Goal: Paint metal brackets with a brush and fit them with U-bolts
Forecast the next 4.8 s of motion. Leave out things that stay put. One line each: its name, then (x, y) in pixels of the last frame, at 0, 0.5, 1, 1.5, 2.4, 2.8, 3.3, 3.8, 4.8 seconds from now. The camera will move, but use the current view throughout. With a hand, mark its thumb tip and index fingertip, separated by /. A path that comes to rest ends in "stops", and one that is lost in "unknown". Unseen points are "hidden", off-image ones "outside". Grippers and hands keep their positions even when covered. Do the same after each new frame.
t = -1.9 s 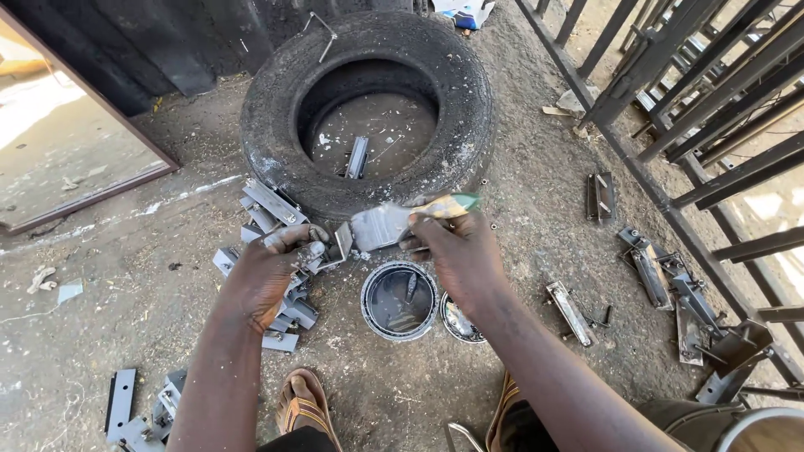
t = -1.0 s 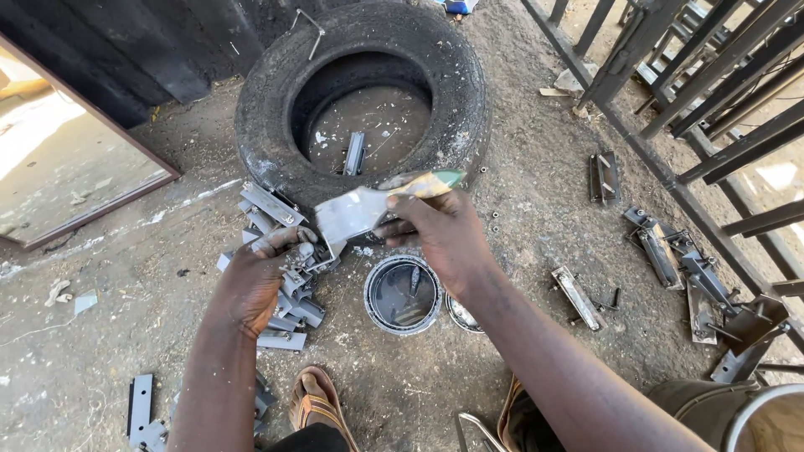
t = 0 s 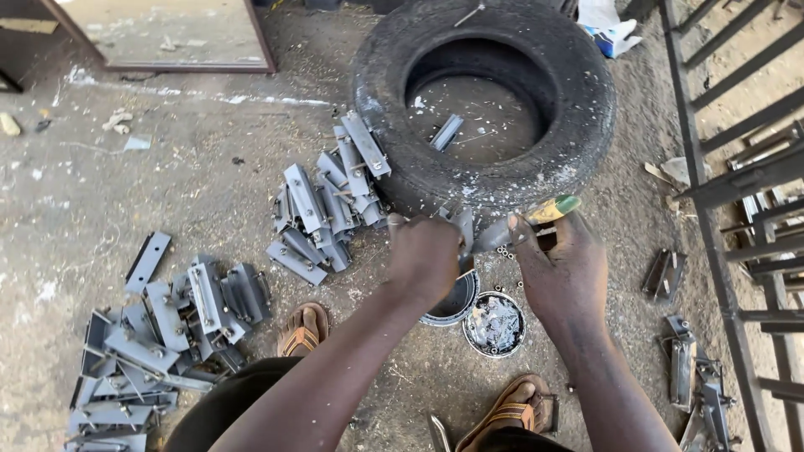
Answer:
paintbrush with green-tipped handle: (521, 223) (498, 233) (492, 228) (484, 238) (487, 233) (495, 237) (499, 231) (509, 219) (507, 221)
grey metal angle bracket: (461, 239) (446, 222) (445, 219) (441, 219) (443, 221) (440, 219) (433, 214) (461, 223) (454, 224)
right hand: (517, 220)/(535, 222) (495, 229)/(500, 234) (484, 222)/(496, 221) (475, 241)/(486, 243) (477, 239)/(490, 247) (488, 242)/(498, 245) (491, 232)/(495, 231) (500, 227)/(507, 236) (498, 225)/(504, 232)

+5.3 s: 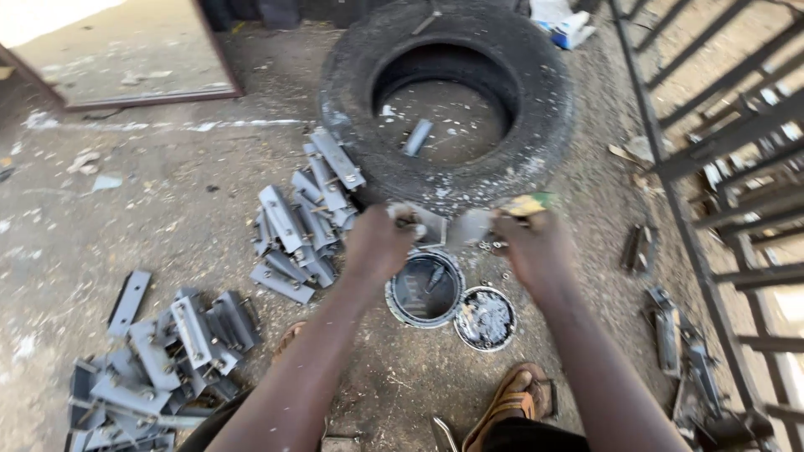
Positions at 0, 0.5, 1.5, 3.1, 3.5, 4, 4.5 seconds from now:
paintbrush with green-tipped handle: (502, 216) (491, 209) (518, 196) hidden (501, 328) (528, 271) (528, 271)
grey metal angle bracket: (426, 227) (422, 228) (403, 218) (301, 213) (337, 217) (390, 216) (367, 262)
square steel U-bolt: hidden hidden hidden hidden (444, 291) (473, 227) (475, 233)
left hand: (407, 242)/(414, 236) (405, 231)/(412, 219) (390, 226)/(393, 220) (301, 246)/(295, 230) (311, 244)/(327, 234) (353, 203)/(370, 187) (335, 220)/(341, 207)
right hand: (498, 223)/(498, 216) (493, 211)/(491, 203) (528, 174)/(526, 179) unknown

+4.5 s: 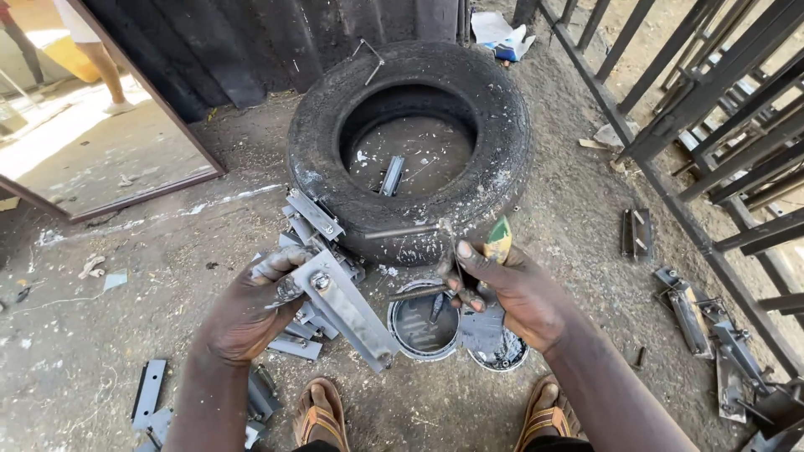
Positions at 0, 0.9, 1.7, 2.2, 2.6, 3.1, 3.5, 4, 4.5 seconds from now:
paintbrush with green-tipped handle: (490, 286) (482, 288) (474, 283) (471, 281) (470, 281) (465, 282) (461, 287) (457, 290) (463, 265)
grey metal angle bracket: (344, 309) (317, 288) (339, 284) (357, 303) (359, 308) (355, 316) (349, 323) (350, 316) (325, 296)
square steel U-bolt: (433, 261) (432, 252) (423, 251) (415, 264) (410, 268) (405, 279) (401, 291) (400, 290) (436, 230)
left hand: (306, 276)/(310, 263) (321, 297)/(326, 297) (314, 287)/(324, 272) (318, 309)/(329, 299) (319, 316)/(327, 315) (315, 323)/(325, 317) (308, 329)/(325, 317) (317, 321)/(327, 314) (338, 304)/(342, 293)
right hand: (463, 251)/(451, 261) (445, 248)/(444, 265) (440, 241)/(436, 262) (434, 243)/(429, 257) (431, 247)/(437, 272) (427, 254)/(429, 283) (423, 265)/(431, 299) (422, 265)/(433, 309) (424, 267)/(442, 275)

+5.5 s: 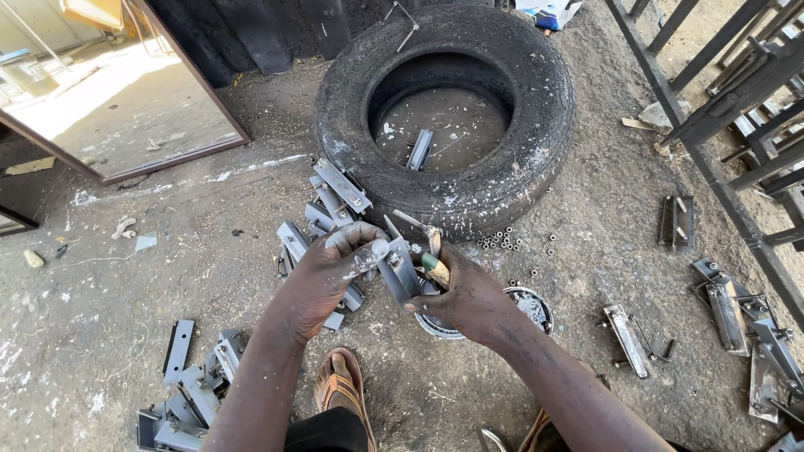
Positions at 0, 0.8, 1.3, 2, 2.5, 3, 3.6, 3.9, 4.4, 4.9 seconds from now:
paintbrush with green-tipped handle: (438, 272) (454, 259) (502, 251) (497, 265) (492, 266) (492, 269) (494, 264) (507, 255) (522, 246) (529, 247)
grey metal angle bracket: (398, 270) (410, 247) (396, 250) (396, 229) (395, 231) (393, 225) (400, 230) (417, 236) (428, 240) (430, 240)
square steel U-bolt: (425, 236) (456, 223) (475, 209) (463, 222) (459, 224) (462, 220) (458, 228) (472, 237) (491, 241) (493, 242)
left hand: (387, 239)/(393, 236) (424, 266)/(404, 254) (397, 250)/(397, 239) (383, 227)/(385, 217) (386, 225)/(386, 218) (384, 222)/(384, 215) (390, 229)/(392, 218) (407, 236)/(410, 223) (418, 239)/(422, 226) (418, 242)/(422, 228)
right hand: (404, 307)/(417, 266) (406, 284)/(437, 266) (468, 231)/(470, 244) (474, 220)/(454, 231) (469, 221)/(449, 231) (476, 220)/(449, 219) (461, 226)/(446, 215) (472, 225)/(468, 185) (483, 210)/(485, 194) (492, 212)/(496, 198)

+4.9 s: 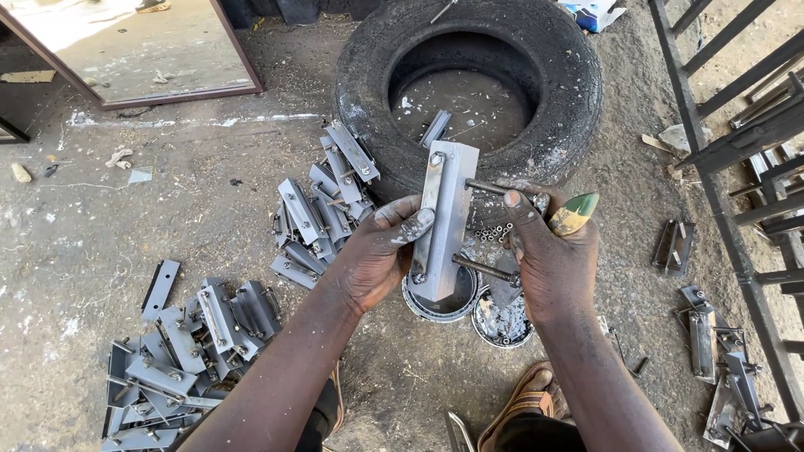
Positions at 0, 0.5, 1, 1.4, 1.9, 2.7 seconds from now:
paintbrush with green-tipped handle: (543, 245) (544, 247) (547, 247) (544, 244) (550, 241) (546, 271)
grey metal angle bracket: (442, 221) (444, 225) (445, 228) (446, 236) (451, 237) (447, 224)
square steel U-bolt: (506, 234) (509, 240) (506, 243) (506, 250) (505, 250) (514, 236)
left hand: (429, 221)/(435, 208) (431, 221)/(435, 209) (434, 223)/(438, 212) (430, 231)/(436, 220) (445, 239)/(452, 226) (429, 223)/(440, 209)
right hand: (512, 203)/(519, 190) (513, 202)/(521, 193) (513, 208)/(517, 195) (509, 214)/(511, 200) (525, 200)/(524, 209) (551, 212)/(487, 205)

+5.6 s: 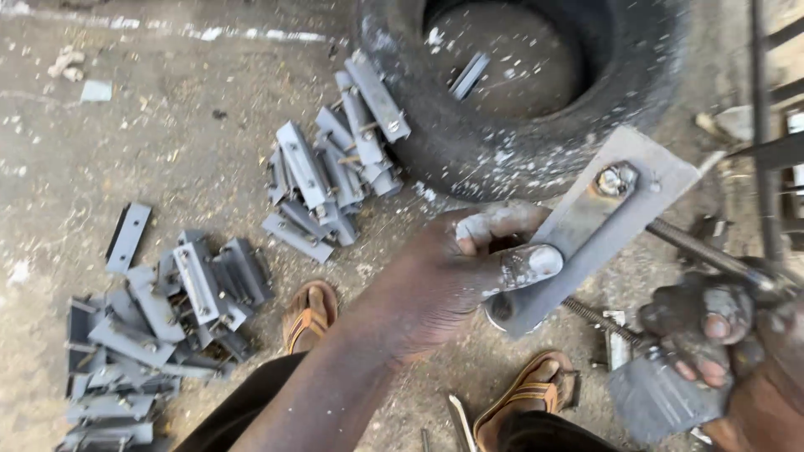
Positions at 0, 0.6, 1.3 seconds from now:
paintbrush with green-tipped handle: hidden (779, 355) (790, 369)
grey metal angle bracket: (593, 232) (601, 269) (571, 270)
square steel U-bolt: hidden (706, 295) (722, 300)
left hand: (554, 262)/(576, 235) (588, 270)/(597, 257) (532, 269)/(543, 251)

